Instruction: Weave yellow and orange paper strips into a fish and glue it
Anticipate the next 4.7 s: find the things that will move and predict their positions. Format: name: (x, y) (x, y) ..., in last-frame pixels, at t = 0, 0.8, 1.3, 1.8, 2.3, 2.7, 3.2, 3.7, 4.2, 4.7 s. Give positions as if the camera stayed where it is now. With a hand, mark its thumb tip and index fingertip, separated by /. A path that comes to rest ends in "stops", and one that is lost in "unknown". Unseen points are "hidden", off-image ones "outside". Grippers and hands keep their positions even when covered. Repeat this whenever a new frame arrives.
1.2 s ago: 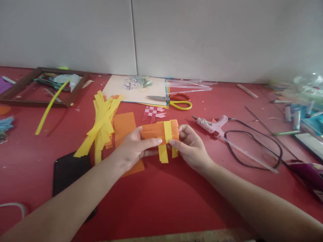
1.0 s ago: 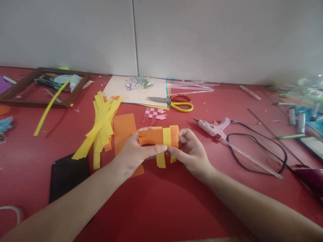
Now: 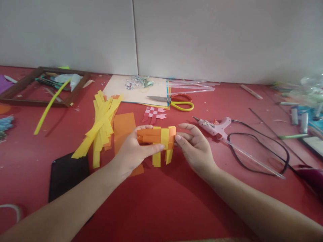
right hand: (177, 134)/(179, 128) (178, 134)/(179, 125) (175, 139)/(182, 125) (174, 140)/(180, 126) (179, 134)/(181, 126) (176, 138)/(180, 128) (185, 139)/(182, 127) (178, 142)/(178, 131) (186, 135)/(183, 134) (183, 137)/(181, 132)

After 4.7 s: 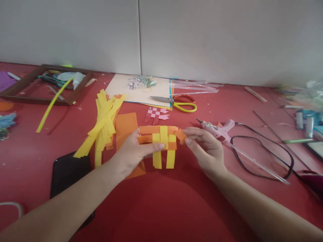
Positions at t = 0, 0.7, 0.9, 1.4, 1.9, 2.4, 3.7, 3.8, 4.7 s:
left hand: (169, 144)/(161, 133) (168, 144)/(157, 132) (168, 144)/(158, 132) (169, 143)/(157, 131) (167, 146)/(154, 128) (167, 146)/(155, 129) stops
right hand: (187, 139)/(185, 134) (190, 136)/(185, 135) (186, 136)/(185, 133) (185, 137)/(183, 135) (183, 140)/(182, 139) (182, 142)/(184, 139) (178, 144)/(190, 137) (177, 144)/(189, 139) (178, 142)/(186, 138)

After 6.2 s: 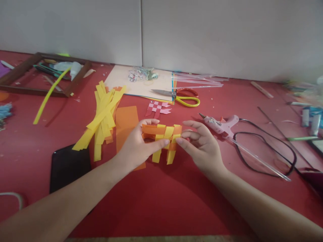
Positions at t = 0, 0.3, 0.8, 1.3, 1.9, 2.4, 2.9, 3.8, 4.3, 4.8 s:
woven orange and yellow paper piece: (165, 137) (165, 138) (165, 138) (164, 138) (166, 137) (167, 139) (170, 141) stops
left hand: (170, 139)/(158, 123) (171, 141)/(159, 124) (170, 141)/(159, 123) (168, 137)/(157, 123) (171, 140)/(156, 122) (171, 142)/(159, 123) (168, 137)/(160, 124) (164, 134)/(156, 137) (168, 137)/(163, 139) (168, 136)/(165, 139)
right hand: (177, 137)/(182, 125) (175, 140)/(181, 124) (176, 141)/(181, 122) (182, 136)/(182, 139) (181, 136)/(182, 138) (175, 141)/(179, 126) stops

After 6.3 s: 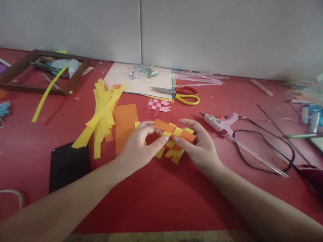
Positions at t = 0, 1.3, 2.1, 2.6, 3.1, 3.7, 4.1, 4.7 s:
left hand: (167, 136)/(164, 138) (173, 137)/(166, 141) (170, 133)/(166, 140) (171, 136)/(165, 141) (169, 134)/(167, 139) (166, 135)/(168, 137) (161, 132)/(165, 139) (163, 140)/(168, 138)

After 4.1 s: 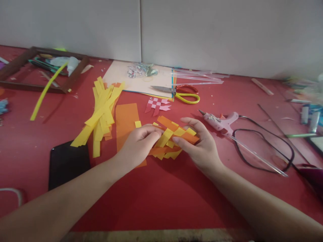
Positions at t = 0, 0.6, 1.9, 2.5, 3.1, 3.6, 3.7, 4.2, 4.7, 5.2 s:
woven orange and yellow paper piece: (173, 137) (173, 138) (170, 136) hidden hidden hidden hidden hidden hidden (220, 73)
small yellow paper scrap: hidden hidden hidden hidden (152, 128) (148, 134) (152, 127) (152, 128) (152, 128) (157, 124)
left hand: (160, 131)/(165, 138) (162, 139)/(168, 136) (155, 121)/(154, 111) (146, 115)/(163, 128) (141, 105)/(158, 114) (168, 130)/(173, 128) (153, 117)/(155, 116) (125, 146)/(126, 141) (114, 141)/(119, 140) (103, 139)/(109, 138)
right hand: (173, 137)/(180, 122) (174, 137)/(181, 122) (178, 132)/(182, 122) (148, 147)/(138, 134) (201, 52)/(192, 81) (214, 74)/(216, 75) (212, 77)/(214, 78) (210, 80)/(210, 80) (198, 84)/(203, 86) (148, 133)/(130, 132)

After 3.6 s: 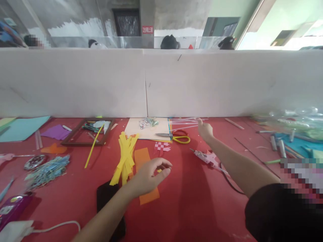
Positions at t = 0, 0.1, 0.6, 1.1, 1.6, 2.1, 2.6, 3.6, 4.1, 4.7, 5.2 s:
orange paper sheet: (145, 168) (145, 168) (145, 168) (145, 168) (145, 168) (153, 172) (153, 175) (166, 121) (166, 127) stops
small yellow paper scrap: (152, 164) (152, 164) (152, 164) (152, 164) (151, 164) (160, 160) (169, 155) (182, 138) (187, 130) stops
small yellow paper scrap: (159, 171) (161, 166) (161, 166) (161, 166) (164, 162) (167, 159) (170, 156) (194, 134) stops
long yellow paper strip: hidden hidden hidden hidden hidden (128, 152) (128, 152) (128, 152) (128, 151) (172, 166) (163, 180)
left hand: (170, 168)/(173, 166) (162, 161)/(162, 159) (146, 181)/(146, 177) (139, 177)/(141, 176) (134, 176)/(136, 175) (150, 193)/(154, 178) (150, 191)/(153, 180) (126, 159)/(123, 155) (123, 158)/(121, 159) (171, 190)/(172, 185) (165, 185)/(166, 166)
right hand: (195, 123)/(197, 122) (195, 124)/(197, 124) (194, 125)/(195, 124) (187, 128)/(192, 128) (159, 169)/(147, 170) (160, 170)/(155, 169) (172, 153)/(167, 156) (172, 119)/(166, 115) (172, 142)/(167, 134) (164, 164)/(161, 171) (163, 199)/(174, 199)

